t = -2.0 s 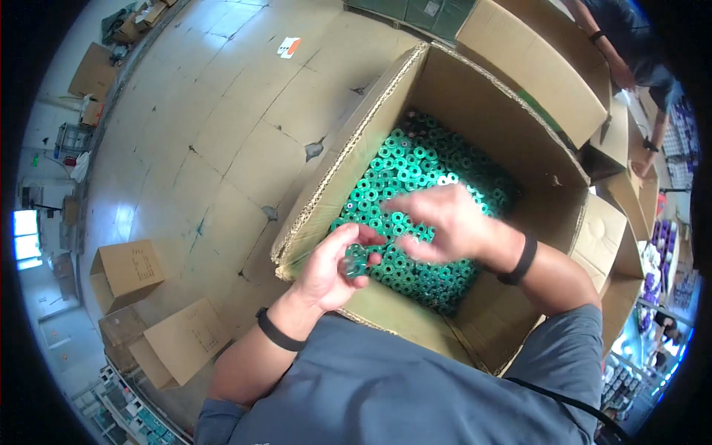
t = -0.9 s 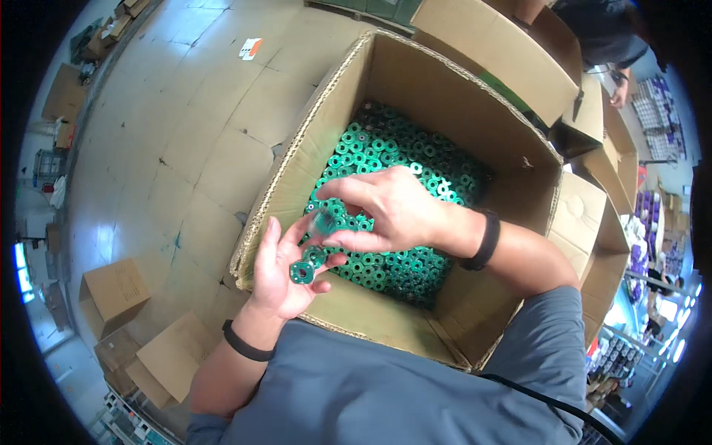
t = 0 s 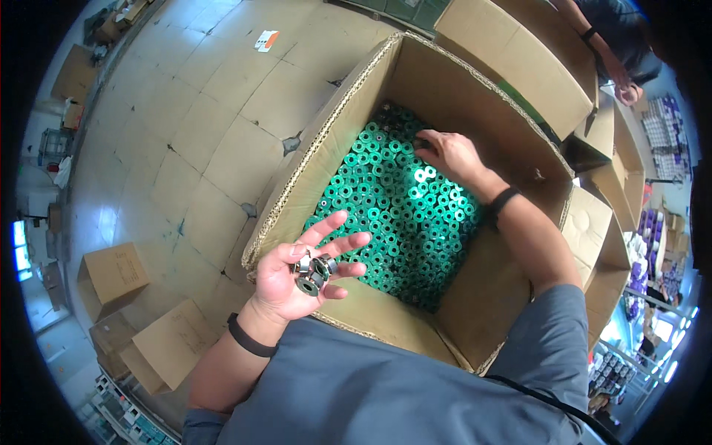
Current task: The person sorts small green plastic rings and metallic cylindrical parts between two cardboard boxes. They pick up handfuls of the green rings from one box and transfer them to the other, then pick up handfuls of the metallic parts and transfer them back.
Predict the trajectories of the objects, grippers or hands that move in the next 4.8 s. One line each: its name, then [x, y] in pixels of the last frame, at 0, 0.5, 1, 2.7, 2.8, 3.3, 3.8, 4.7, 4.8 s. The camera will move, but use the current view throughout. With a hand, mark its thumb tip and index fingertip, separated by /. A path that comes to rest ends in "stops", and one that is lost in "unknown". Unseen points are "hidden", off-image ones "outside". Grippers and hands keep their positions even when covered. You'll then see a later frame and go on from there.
handful of green and metal ring parts: [313, 273] [317, 268] [317, 256] [320, 256] [317, 261] [316, 265] [325, 274] [326, 270] [327, 268]
left hand: [299, 246]/[342, 212] [300, 243]/[338, 227] [299, 224]/[334, 216] [300, 220]/[334, 215] [297, 227]/[332, 222] [294, 235]/[333, 224] [309, 244]/[353, 223] [316, 247]/[347, 233] [317, 242]/[346, 231]
right hand: [421, 155]/[423, 140] [419, 142]/[421, 122] [419, 148]/[426, 133] [376, 176]/[382, 161] [405, 149]/[414, 139] [405, 155]/[419, 145] [362, 247]/[353, 212] [404, 156]/[402, 147] [406, 156]/[406, 143]

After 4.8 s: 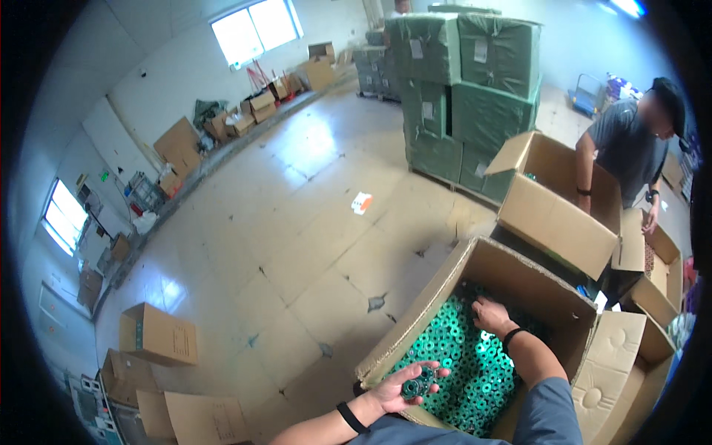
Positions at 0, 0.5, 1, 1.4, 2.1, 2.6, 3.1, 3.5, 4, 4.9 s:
handful of green and metal ring parts: [418, 384] [420, 376] [427, 368] [477, 436] outside outside hidden outside outside outside
green and metal ring part: hidden [538, 340] outside hidden hidden [601, 436] [582, 438] hidden hidden hidden
left hand: [416, 367]/[434, 363] [422, 362]/[437, 360] [433, 356]/[442, 362] [483, 421]/[502, 422] outside outside outside outside outside outside
right hand: [476, 320]/[477, 310] [546, 346]/[544, 330] outside unknown

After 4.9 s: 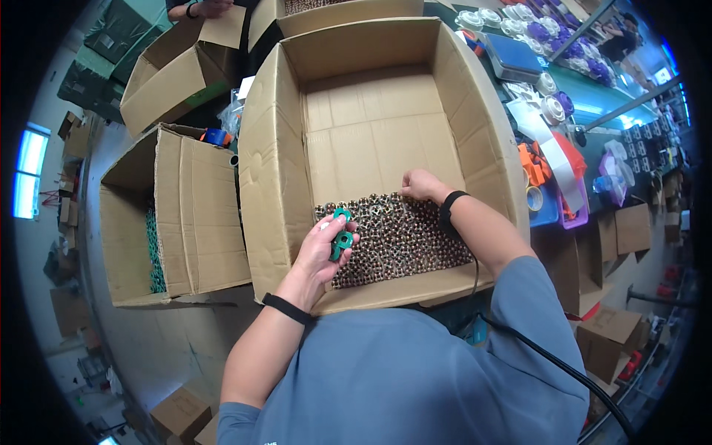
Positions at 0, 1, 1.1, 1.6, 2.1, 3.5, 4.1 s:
handful of green and metal ring parts: [342, 236] [348, 245] [348, 246] [339, 253] [339, 253] [338, 242] [339, 244]
green and metal ring part: hidden [354, 215] [355, 209] [416, 194] hidden hidden hidden
left hand: [341, 216]/[344, 217] [350, 214]/[358, 219] [351, 216]/[359, 219] [345, 230]/[349, 225] stops
right hand: [400, 193]/[407, 187] [358, 229]/[342, 208] [361, 213]/[352, 199] [415, 188]/[416, 184] [415, 191]/[417, 188] [421, 182]/[424, 175] [400, 197]/[400, 186]

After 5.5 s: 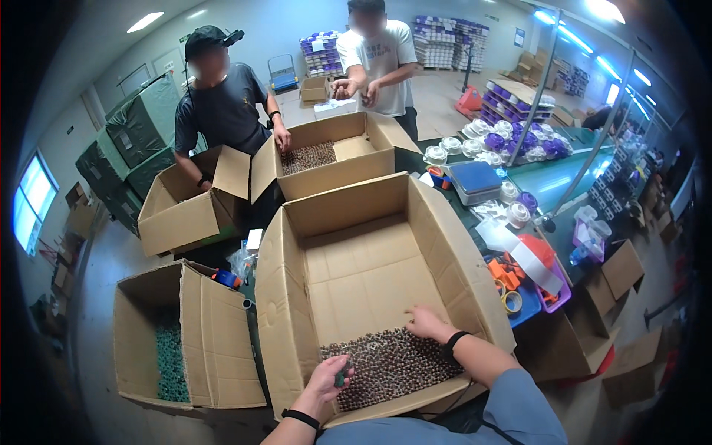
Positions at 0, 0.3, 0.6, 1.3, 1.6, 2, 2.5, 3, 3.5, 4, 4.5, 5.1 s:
handful of green and metal ring parts: [342, 375] [342, 377] [330, 372] [293, 355] [328, 366] [366, 380] [363, 371] [359, 360] [368, 349] hidden hidden hidden
left hand: [343, 358]/[346, 358] [345, 356]/[346, 362] [352, 359]/[353, 363] [292, 348]/[299, 327] [332, 361]/[338, 338] [377, 369]/[386, 348] [368, 358]/[372, 354] [360, 342]/[369, 344] [359, 328]/[377, 334] [359, 334]/[374, 336] [376, 357]/[386, 349] [377, 340]/[419, 353]
right hand: [409, 323]/[407, 313] [350, 372]/[346, 355] [356, 372]/[354, 360] [443, 314]/[442, 308] [398, 328]/[393, 316] [388, 356]/[381, 346] [445, 314]/[445, 312] [443, 312]/[442, 310] [392, 334]/[389, 323] [441, 306]/[436, 300] [448, 309]/[447, 308] [329, 404]/[304, 384]

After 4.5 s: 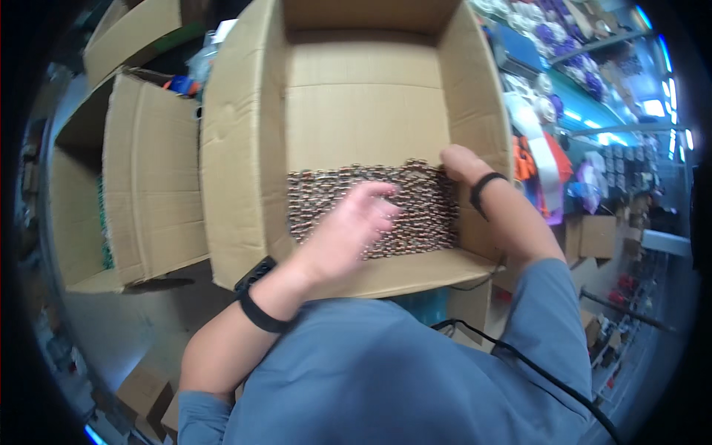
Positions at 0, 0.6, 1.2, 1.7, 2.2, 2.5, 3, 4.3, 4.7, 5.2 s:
left hand: [385, 213]/[396, 200] [560, 231]/[586, 280] [419, 263]/[420, 235] [311, 97]/[387, 178] [348, 177]/[340, 186] [393, 240]/[391, 225] [412, 279]/[419, 261] [357, 115]/[369, 148] [321, 167]/[334, 176] [323, 164]/[320, 158]
right hand: [453, 166]/[450, 164] [311, 307]/[265, 260] [278, 322]/[270, 276] [332, 296]/[341, 252] [439, 232]/[444, 208] [510, 172]/[488, 157] [472, 135]/[453, 123] [425, 140]/[424, 125] [447, 204]/[438, 193] [437, 206]/[441, 191]

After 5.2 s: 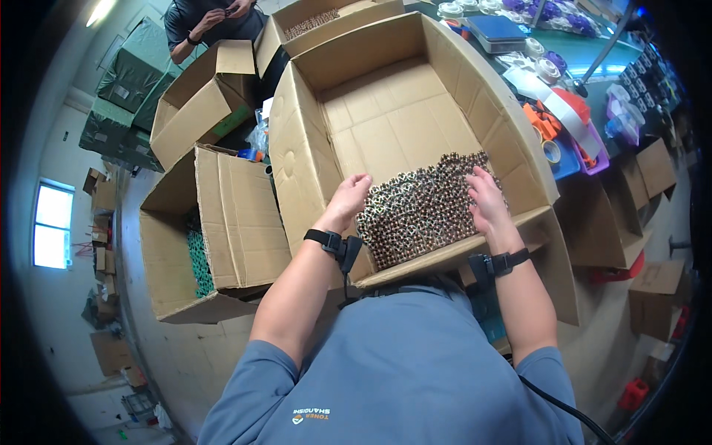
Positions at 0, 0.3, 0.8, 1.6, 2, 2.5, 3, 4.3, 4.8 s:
left hand: [367, 175]/[367, 176] [334, 128]/[342, 127] [283, 95]/[339, 84] [400, 127]/[397, 116] [450, 158]/[450, 138] [486, 189]/[488, 197] [316, 94]/[339, 99] [162, 338]/[164, 334] [139, 264]/[144, 261]
right hand: [467, 177]/[473, 169] [466, 178]/[471, 169] [407, 222]/[399, 198] [379, 199]/[371, 195] [540, 61]/[501, 38] [505, 77]/[483, 71] [478, 81]/[470, 84] [253, 319]/[250, 310] [217, 334]/[226, 328]

